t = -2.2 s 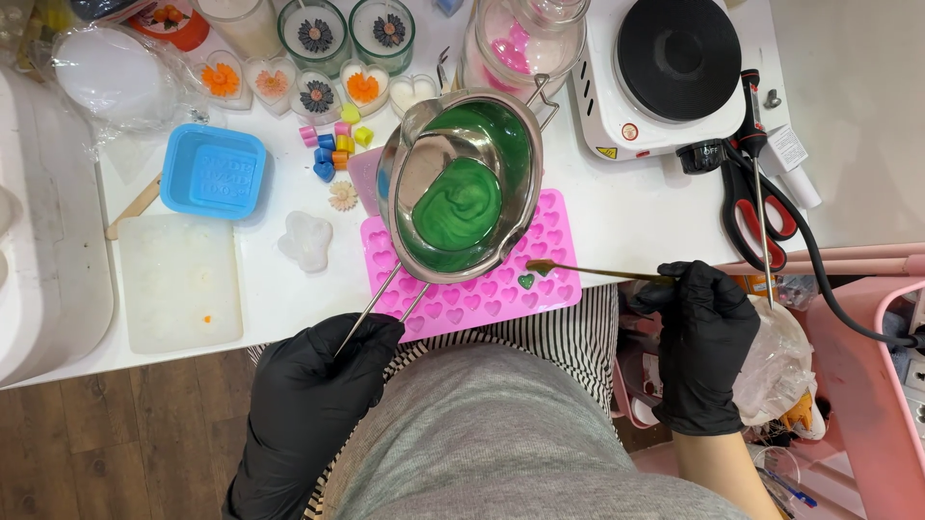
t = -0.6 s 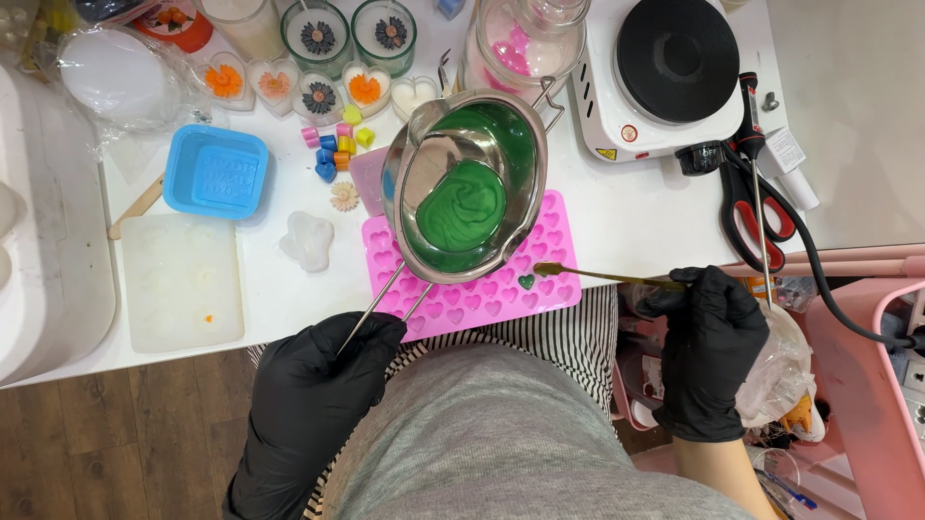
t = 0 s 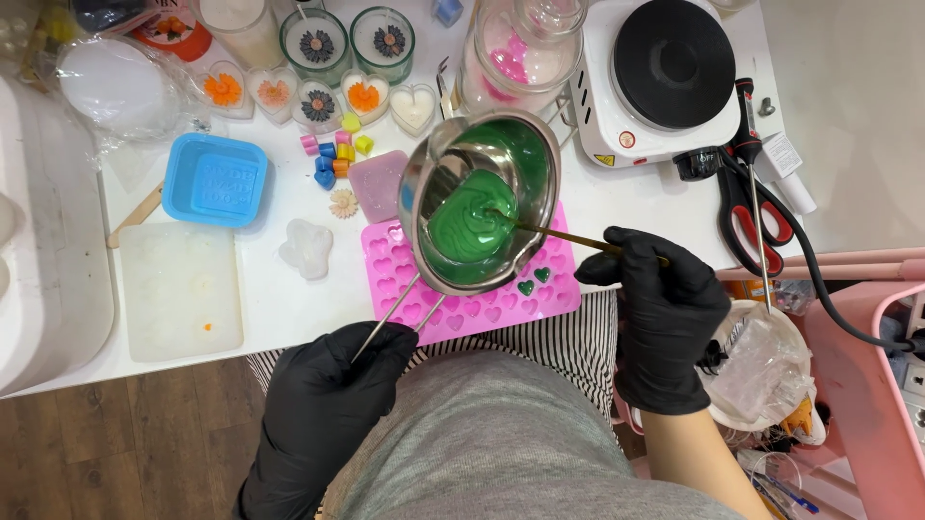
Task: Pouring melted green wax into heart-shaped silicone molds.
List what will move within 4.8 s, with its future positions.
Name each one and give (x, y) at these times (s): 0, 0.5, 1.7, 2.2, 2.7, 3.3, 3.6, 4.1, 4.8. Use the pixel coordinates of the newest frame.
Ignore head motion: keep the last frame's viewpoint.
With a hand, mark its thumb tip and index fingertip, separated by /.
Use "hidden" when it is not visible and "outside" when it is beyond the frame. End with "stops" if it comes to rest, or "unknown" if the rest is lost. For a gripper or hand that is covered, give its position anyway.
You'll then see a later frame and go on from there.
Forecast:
stainless steel melting pot: (481, 202) (490, 205) (476, 186) (457, 173) (457, 174) (467, 185) (495, 199) (478, 190) (454, 177)
long gold spoon: (575, 240) (568, 229) (601, 244) (602, 265) (601, 271) (636, 240) (586, 226) (597, 231) (601, 264)
left hand: (402, 359)/(406, 334) (411, 360)/(416, 327) (403, 351)/(407, 322) (386, 345)/(387, 318) (386, 346)/(387, 319) (396, 344)/(396, 322) (412, 362)/(413, 329) (399, 356)/(401, 324) (383, 349)/(379, 319)
right hand: (635, 242)/(620, 233) (640, 222)/(619, 219) (695, 232)/(665, 234) (687, 251)/(656, 254) (691, 266)/(664, 265) (710, 234)/(687, 233) (687, 222)/(651, 219) (699, 223)/(669, 221) (685, 254)/(657, 253)

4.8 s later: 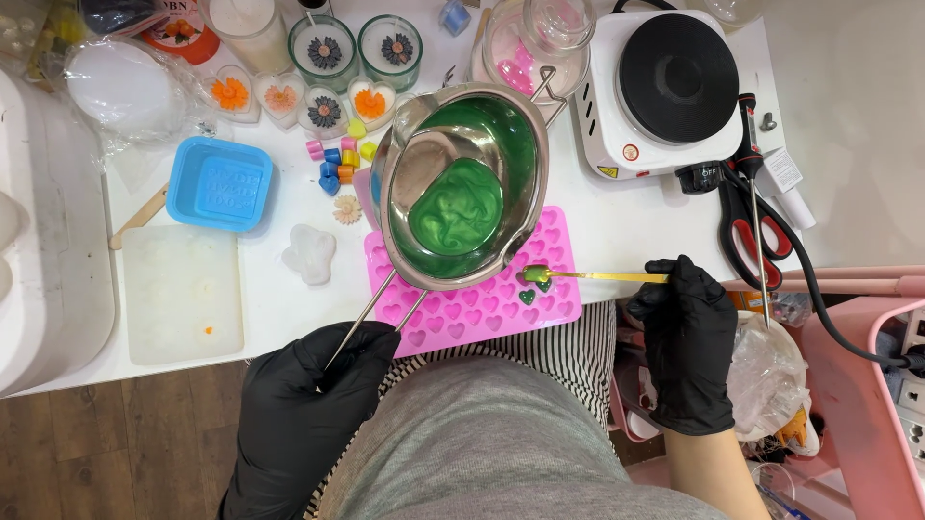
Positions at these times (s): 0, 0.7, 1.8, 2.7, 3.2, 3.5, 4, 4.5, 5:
stainless steel melting pot: (462, 188) (459, 189) (458, 190) (472, 199) (453, 183) (449, 185) (450, 185) (458, 197) (485, 210)
long gold spoon: (604, 276) (600, 274) (613, 274) (575, 234) (607, 266) (603, 267) (603, 279) (626, 256) (571, 240)
left hand: (387, 358)/(384, 328) (384, 363)/(380, 330) (382, 361)/(381, 331) (394, 363)/(394, 332) (380, 354)/(377, 326) (375, 364)/(371, 329) (376, 361)/(372, 328) (381, 363)/(378, 333) (402, 370)/(397, 337)
right hand: (688, 269)/(660, 267) (684, 269)/(657, 267) (696, 263)/(669, 266) (671, 227)/(643, 225) (704, 248)/(683, 248) (699, 249)/(674, 253) (698, 275)/(678, 271) (718, 241)/(689, 246) (656, 244)/(626, 241)

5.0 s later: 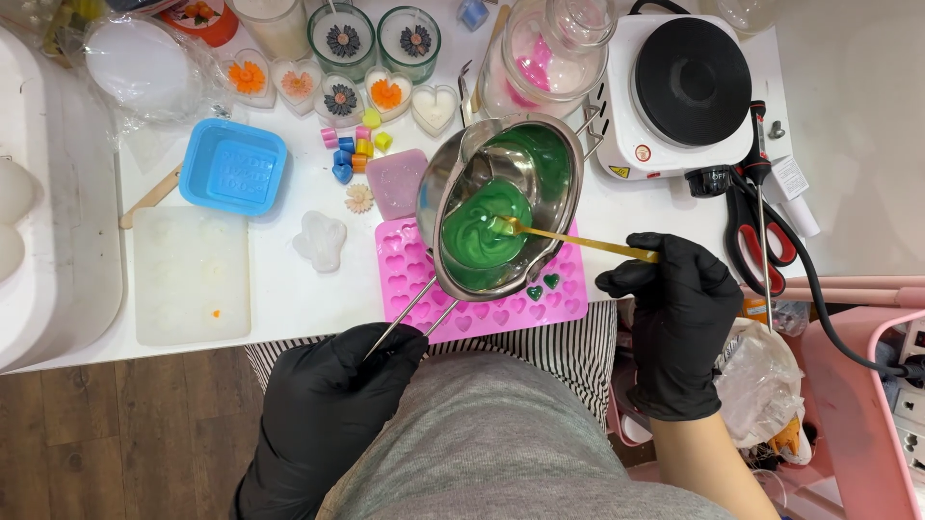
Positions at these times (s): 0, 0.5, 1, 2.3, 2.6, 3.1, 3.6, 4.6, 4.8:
stainless steel melting pot: (502, 207) (476, 193) (459, 182) (488, 199) (501, 204) (477, 187) stops
long gold spoon: (582, 241) (619, 260) (612, 269) (597, 234) (590, 230) (613, 268) (613, 274) (619, 278) (638, 263)
left hand: (413, 362)/(409, 329) (393, 355)/(390, 325) (376, 355)/(376, 321) (400, 358)/(402, 325) (413, 357)/(416, 323) (394, 350)/(396, 320) stops
right hand: (667, 247)/(637, 243) (720, 247)/(688, 254) (707, 257)/(681, 258) (705, 232)/(675, 236) (687, 226)/(662, 225) (716, 259)/(691, 255) (703, 262)/(672, 266) (716, 276)/(698, 268) (730, 252)/(715, 243)

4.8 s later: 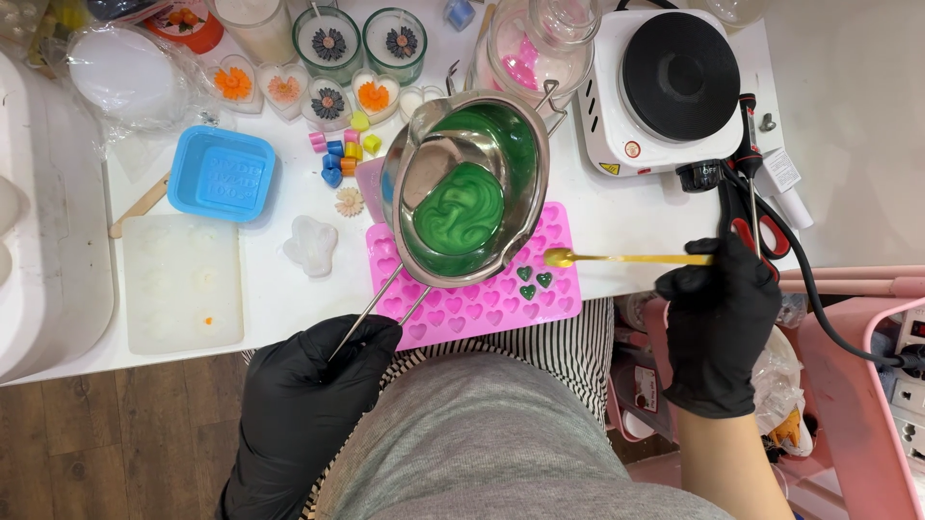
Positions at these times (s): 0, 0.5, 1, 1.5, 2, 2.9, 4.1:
stainless steel melting pot: (468, 189) (495, 202) (464, 182) (448, 173) (446, 176) (482, 200) (458, 178)
long gold spoon: (630, 259) (581, 233) (608, 255) (605, 267) (608, 270) (577, 232) (603, 266)
left hand: (389, 350)/(386, 323) (408, 359)/(408, 329) (383, 351)/(379, 318) (367, 350)/(364, 316) (364, 351)/(363, 316) (397, 360)/(395, 328) (372, 358)/(368, 317)
right hand: (721, 245)/(706, 237) (672, 227)/(643, 225) (710, 241)/(683, 241) (693, 255)/(666, 259) (701, 266)/(682, 261) (662, 230)/(628, 228) (691, 257)/(667, 255)

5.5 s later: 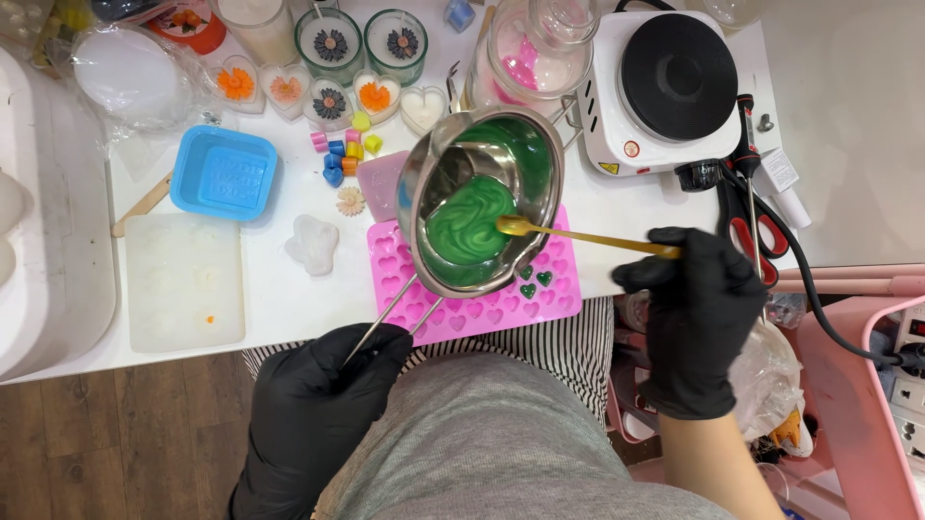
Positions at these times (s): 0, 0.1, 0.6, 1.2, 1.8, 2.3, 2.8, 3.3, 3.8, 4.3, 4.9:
stainless steel melting pot: (483, 202) (488, 204) (472, 194) (449, 179) (450, 181) (453, 183) (454, 185) (501, 206) (475, 194) (459, 183) (459, 185)
long gold spoon: (593, 238) (580, 243) (599, 243) (599, 274) (605, 274) (609, 281) (613, 272) (587, 241) (609, 249) (604, 271) (607, 273)
left hand: (398, 361)/(394, 327) (403, 361)/(398, 329) (390, 355)/(386, 324) (368, 353)/(366, 317) (369, 354)/(365, 318) (370, 355)/(366, 319) (373, 351)/(370, 317) (416, 354)/(414, 327) (396, 349)/(390, 321) (377, 353)/(370, 317) (379, 352)/(370, 318)
right hand: (706, 242)/(679, 234) (668, 244)/(637, 239) (698, 246)/(669, 241) (686, 274)/(661, 268) (696, 277)/(675, 270) (692, 284)/(665, 281) (694, 269)/(667, 269) (687, 238)/(663, 234) (717, 238)/(690, 239) (695, 264)/(676, 254) (700, 272)/(681, 263)

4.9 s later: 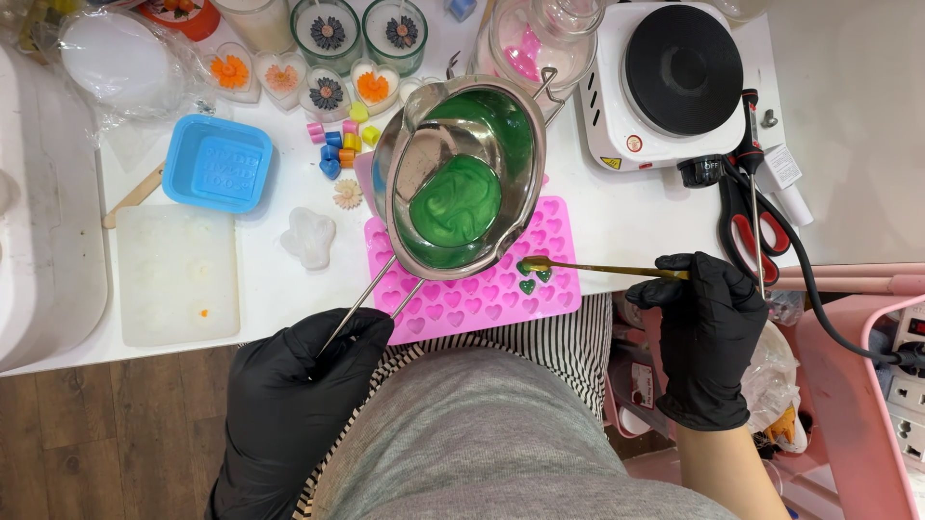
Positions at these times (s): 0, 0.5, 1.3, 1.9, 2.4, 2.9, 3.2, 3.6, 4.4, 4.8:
stainless steel melting pot: (462, 178) (461, 179) (503, 188) (483, 180) (471, 176) (470, 179) (475, 181) (515, 204) (473, 182) (472, 183)
long gold spoon: (610, 269) (615, 259) (578, 222) (627, 255) (619, 261) (621, 267) (628, 262) (594, 246) (622, 260) (622, 260)
left hand: (379, 346)/(371, 312) (378, 349)/(371, 312) (413, 345)/(409, 312) (394, 345)/(390, 312) (382, 347)/(375, 308) (386, 346)/(374, 310) (390, 347)/(385, 312) (427, 352)/(421, 325) (389, 343)/(380, 313) (388, 346)/(376, 312)
right hand: (704, 268)/(685, 259) (695, 253)/(671, 253) (673, 218)/(639, 217) (729, 249)/(691, 249) (711, 262)/(680, 260) (715, 278)/(702, 270) (718, 268)/(703, 257) (693, 247)/(667, 242) (704, 261)/(681, 259) (716, 263)/(689, 259)

